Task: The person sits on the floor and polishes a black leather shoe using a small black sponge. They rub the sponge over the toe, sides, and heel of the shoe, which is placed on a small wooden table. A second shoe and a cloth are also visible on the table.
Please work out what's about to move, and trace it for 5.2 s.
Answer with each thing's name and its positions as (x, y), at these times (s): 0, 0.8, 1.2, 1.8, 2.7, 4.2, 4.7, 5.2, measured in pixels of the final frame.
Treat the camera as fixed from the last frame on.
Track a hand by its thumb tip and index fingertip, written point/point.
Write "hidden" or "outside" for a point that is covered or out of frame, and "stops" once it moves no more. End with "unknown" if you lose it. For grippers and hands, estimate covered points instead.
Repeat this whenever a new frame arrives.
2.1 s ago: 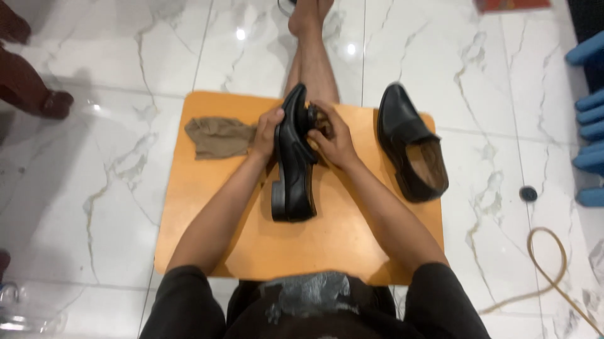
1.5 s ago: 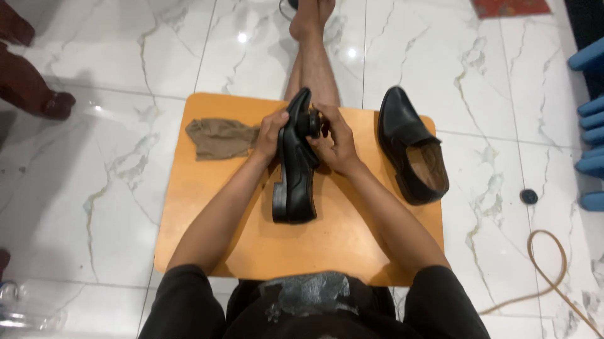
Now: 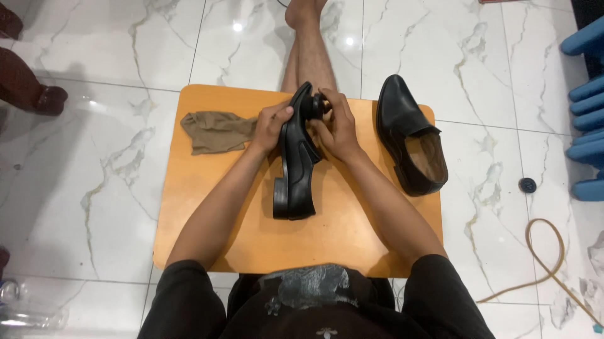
black leather shoe: (296, 156) (295, 156) (289, 152) (289, 152) (281, 152) (282, 148) (285, 150) (288, 151)
small black polishing sponge: (314, 106) (314, 106) (306, 115) (313, 105) (305, 111) (299, 122) stops
left hand: (289, 109)/(296, 101) (288, 109)/(297, 103) (280, 104)/(292, 110) (281, 103)/(290, 113) (267, 99)/(280, 104) (265, 105)/(279, 102) (269, 105)/(280, 106) (276, 104)/(288, 104)
right hand: (310, 119)/(320, 90) (312, 119)/(320, 92) (303, 133)/(310, 95) (307, 118)/(318, 88) (302, 123)/(310, 95) (301, 135)/(298, 101) stops

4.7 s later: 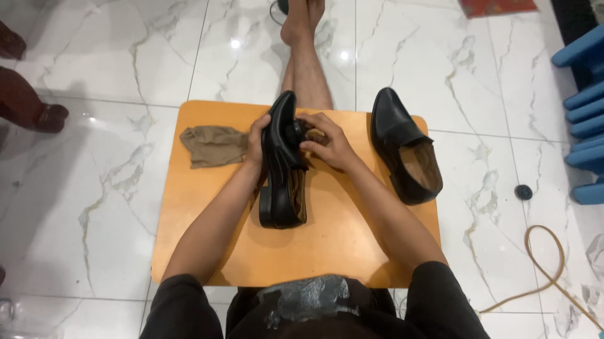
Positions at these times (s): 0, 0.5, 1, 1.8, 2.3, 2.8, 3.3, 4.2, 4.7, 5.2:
black leather shoe: (281, 163) (284, 164) (283, 163) (296, 168) (298, 171) (298, 174) (293, 177) (289, 183) (292, 191) (290, 195)
small black polishing sponge: (296, 133) (297, 135) (297, 140) (310, 144) (302, 157) (296, 161) (294, 164) (287, 167) (294, 157) (291, 180)
left hand: (264, 119)/(275, 120) (271, 118)/(283, 118) (271, 116)/(284, 108) (282, 119)/(286, 101) (294, 119)/(293, 101) (296, 124)/(294, 106) (282, 124)/(291, 103) (282, 133)/(298, 111) (284, 131)/(301, 113) (291, 135)/(308, 116)
right hand: (299, 145)/(297, 116) (300, 146)/(296, 118) (294, 153)/(293, 120) (309, 146)/(320, 143) (282, 178)/(304, 153) (278, 181)/(298, 154) (280, 190)/(298, 160) (267, 191)/(295, 169) (281, 176)/(304, 152) (273, 210)/(293, 179)

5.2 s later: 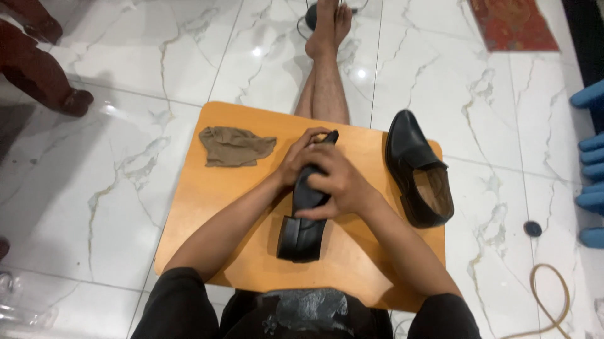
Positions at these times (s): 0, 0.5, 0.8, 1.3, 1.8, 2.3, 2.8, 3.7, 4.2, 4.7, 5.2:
black leather shoe: (305, 202) (310, 201) (309, 200) (308, 198) (306, 195) (310, 196) (310, 190) (313, 191) stops
small black polishing sponge: (311, 187) (338, 142) (335, 144) (320, 164) (318, 159) (324, 152) (325, 137) (332, 134) (334, 133) (337, 136) (336, 138)
left hand: (313, 145)/(330, 129) (313, 148)/(330, 129) (312, 147)/(331, 130) (313, 152)/(331, 127) (309, 147)/(327, 123) (310, 149)/(326, 124) (310, 143)/(321, 118) stops
right hand: (290, 214)/(313, 186) (320, 152)/(349, 149) (316, 160)/(344, 149) (304, 183)/(326, 164) (302, 180)/(324, 160) (309, 170)/(332, 158) (327, 146)/(341, 151) (334, 143)/(337, 116) (336, 143)/(339, 116) (340, 146)/(342, 119) (339, 148)/(340, 121)

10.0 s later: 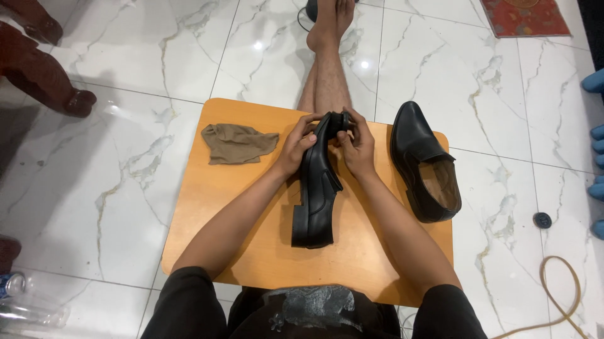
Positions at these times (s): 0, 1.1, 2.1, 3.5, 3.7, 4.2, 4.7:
black leather shoe: (316, 185) (309, 175) stops
small black polishing sponge: (339, 123) (336, 126) (329, 132) (328, 128) (326, 130) (329, 137) (333, 129)
left hand: (315, 136)/(323, 114) (308, 138)/(319, 119) (307, 134)/(318, 117) (311, 135)/(319, 128) (309, 134)/(319, 126) (307, 133)/(319, 125) (306, 130)/(321, 119)
right hand: (338, 132)/(346, 108) (333, 136)/(342, 113) (324, 144)/(334, 116) (329, 139)/(334, 112) (322, 148)/(333, 114) (323, 152)/(330, 120) (328, 141)/(341, 112)

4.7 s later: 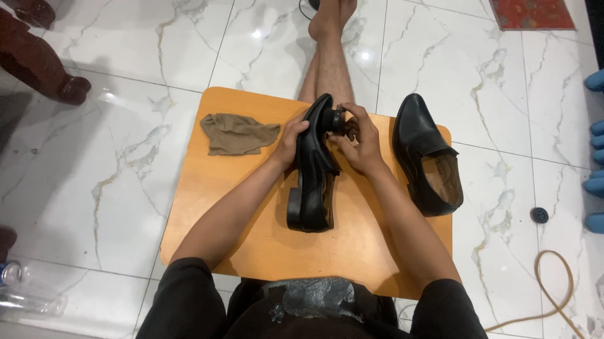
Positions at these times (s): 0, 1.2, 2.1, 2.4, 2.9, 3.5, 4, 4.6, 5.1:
black leather shoe: (313, 166) (313, 166) (309, 150) (307, 146) (308, 142) (308, 141) (311, 142) (317, 147) (317, 153)
left hand: (307, 121)/(322, 110) (309, 122)/(324, 105) (304, 125)/(305, 112) (301, 122)/(302, 108) (298, 117)/(300, 101) (297, 115)/(300, 101) (303, 116)/(304, 100) (311, 118)/(311, 94) (314, 127)/(319, 99)
right hand: (328, 133)/(342, 102) (333, 129)/(350, 101) (331, 136)/(340, 107) (334, 132)/(338, 104) (333, 130)/(336, 106) (333, 128)/(334, 107) (339, 121)/(345, 105) (342, 122)/(345, 117) (331, 135)/(348, 120)

